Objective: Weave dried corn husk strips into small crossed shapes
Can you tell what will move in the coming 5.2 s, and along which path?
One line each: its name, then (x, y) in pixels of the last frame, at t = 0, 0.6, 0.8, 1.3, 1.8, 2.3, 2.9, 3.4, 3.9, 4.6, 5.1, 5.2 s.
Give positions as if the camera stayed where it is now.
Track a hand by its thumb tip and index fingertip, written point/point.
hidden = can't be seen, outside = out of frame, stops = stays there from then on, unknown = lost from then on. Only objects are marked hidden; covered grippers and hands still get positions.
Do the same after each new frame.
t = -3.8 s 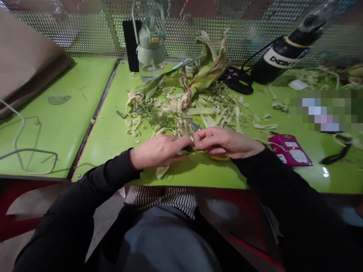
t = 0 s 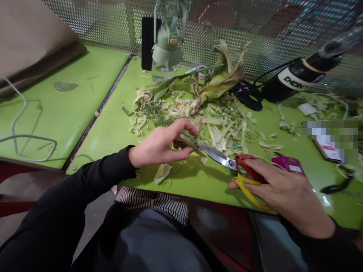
red and yellow handled scissors: (237, 168) (241, 151) (242, 151) (247, 155) stops
woven corn husk strips: (191, 143) (190, 138) (188, 135) (189, 127) (189, 130) (193, 137) (189, 131) (191, 147) (192, 136) (190, 139) (191, 144) (190, 143)
left hand: (189, 148)/(193, 135) (195, 146)/(197, 134) (198, 144)/(200, 133) (189, 131)/(191, 121) (191, 133)/(190, 123) (197, 146)/(192, 136) (192, 139)/(188, 131) (194, 154)/(189, 154) (191, 136)/(191, 132) (186, 140)/(183, 141) (188, 143)/(178, 148) (189, 145)/(181, 149)
right hand: (238, 180)/(235, 171) (235, 157)/(244, 156) (242, 149)/(247, 145) (181, 139)/(186, 143) (182, 143)/(183, 154) (192, 125)/(194, 132) (196, 125)/(195, 136) (196, 149)/(206, 162) (197, 138)/(199, 149) (184, 143)/(188, 144) (188, 148)/(190, 146) (191, 144)/(191, 141)

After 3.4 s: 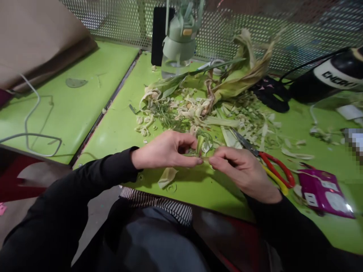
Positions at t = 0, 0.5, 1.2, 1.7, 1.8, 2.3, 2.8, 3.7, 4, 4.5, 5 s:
woven corn husk strips: (200, 152) (202, 140) (199, 144) (200, 149) (199, 148) (204, 146) (201, 138) (205, 147) (206, 145) (205, 162) (201, 131)
left hand: (203, 161)/(198, 160) (201, 141)/(201, 135) (195, 145)/(191, 145) (197, 148)/(185, 153) (198, 150)/(188, 154) (205, 158)/(206, 146) (204, 143)/(201, 138) (207, 159)/(205, 149) (212, 153)/(206, 158) (213, 171)/(209, 173) (199, 131)/(204, 123)
right hand: (206, 156)/(217, 170) (207, 143)/(209, 154) (192, 147)/(197, 148) (197, 153)/(198, 151) (200, 149)/(200, 145) (212, 145)/(219, 141) (203, 143)/(203, 151) (213, 150)/(217, 166) (210, 145)/(204, 143) (204, 144)/(204, 155) (195, 145)/(202, 147)

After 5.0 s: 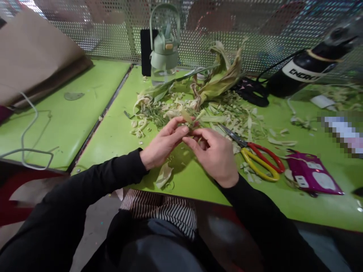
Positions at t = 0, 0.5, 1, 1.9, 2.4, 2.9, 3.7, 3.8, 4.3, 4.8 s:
woven corn husk strips: (190, 126) (197, 129) (199, 127) (193, 148) (192, 137) (193, 144) (192, 146) (193, 147) (191, 151) (189, 150)
left hand: (188, 126)/(192, 119) (185, 137)/(195, 123) (202, 138)/(200, 123) (197, 153)/(198, 147) (193, 144)/(186, 128) (187, 152)/(202, 110) (196, 152)/(190, 146) (198, 155)/(192, 149) (199, 160)/(189, 155) (189, 157)/(188, 152)
right hand: (186, 138)/(193, 140) (201, 131)/(203, 138) (202, 134)/(203, 141) (195, 163)/(205, 178) (187, 153)/(185, 156) (194, 147)/(198, 158) (196, 145)/(202, 155) (197, 144)/(206, 156) (205, 141)/(208, 158) (199, 143)/(204, 160)

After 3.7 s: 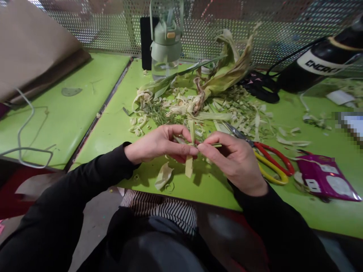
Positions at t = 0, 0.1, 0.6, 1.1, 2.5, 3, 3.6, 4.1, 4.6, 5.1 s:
woven corn husk strips: (193, 146) (195, 148) (192, 151) (190, 150) (193, 149) (191, 132) (196, 134) (195, 139) (198, 148) (184, 165)
left hand: (198, 152)/(191, 146) (200, 156)/(194, 149) (201, 162)/(191, 155) (190, 158)/(189, 152) (190, 159)/(190, 153) (189, 122)/(194, 129) (194, 141)/(190, 141) (190, 141)/(196, 134) (204, 162)/(194, 154) (183, 178)/(181, 171)
right hand: (198, 145)/(204, 156) (200, 144)/(209, 158) (208, 142)/(212, 160) (201, 143)/(206, 161) (194, 157)/(207, 173) (192, 141)/(193, 143) (199, 130)/(202, 145) (192, 142)/(199, 145) (215, 152)/(212, 168) (194, 152)/(193, 130)

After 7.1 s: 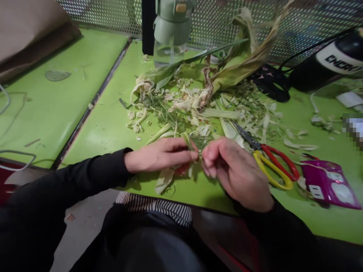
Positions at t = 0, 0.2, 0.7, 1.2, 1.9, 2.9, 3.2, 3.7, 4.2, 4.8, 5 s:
woven corn husk strips: (195, 151) (189, 130) (195, 142) (202, 156) (195, 162) (188, 158) (189, 159) (189, 143) (190, 155) (192, 146) (187, 170)
left hand: (194, 154)/(194, 160) (186, 133)/(195, 134) (188, 148)/(193, 136) (209, 169)/(197, 154) (198, 173)/(195, 167) (203, 173)/(195, 165) (198, 169)/(196, 163) (190, 148)/(203, 138) (193, 162)/(206, 150) (201, 160)/(201, 146) (197, 184)/(193, 170)
right hand: (222, 141)/(212, 156) (243, 124)/(237, 123) (197, 145)/(197, 151) (219, 152)/(227, 165) (205, 161)/(210, 177) (200, 167)/(211, 185) (204, 167)/(209, 179) (191, 149)/(194, 154) (195, 162)/(199, 178) (196, 161)/(201, 175) (196, 172)/(210, 189)

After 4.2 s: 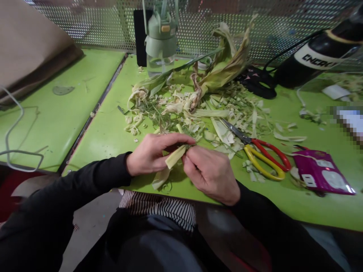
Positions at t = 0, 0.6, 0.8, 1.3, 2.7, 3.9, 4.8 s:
woven corn husk strips: (181, 150) (182, 142) (179, 163) (177, 167) (185, 134) (183, 139) (182, 140)
left hand: (184, 156)/(195, 145) (189, 153)/(191, 141) (187, 173)/(184, 162) (186, 178)/(183, 168) (185, 139)/(186, 135) (184, 142)/(187, 144) (185, 146)/(179, 145)
right hand: (186, 156)/(191, 170) (187, 155)/(193, 168) (188, 165)/(201, 179) (188, 173)/(208, 182) (187, 141)/(188, 132) (187, 146)/(185, 146) (187, 145)/(189, 142)

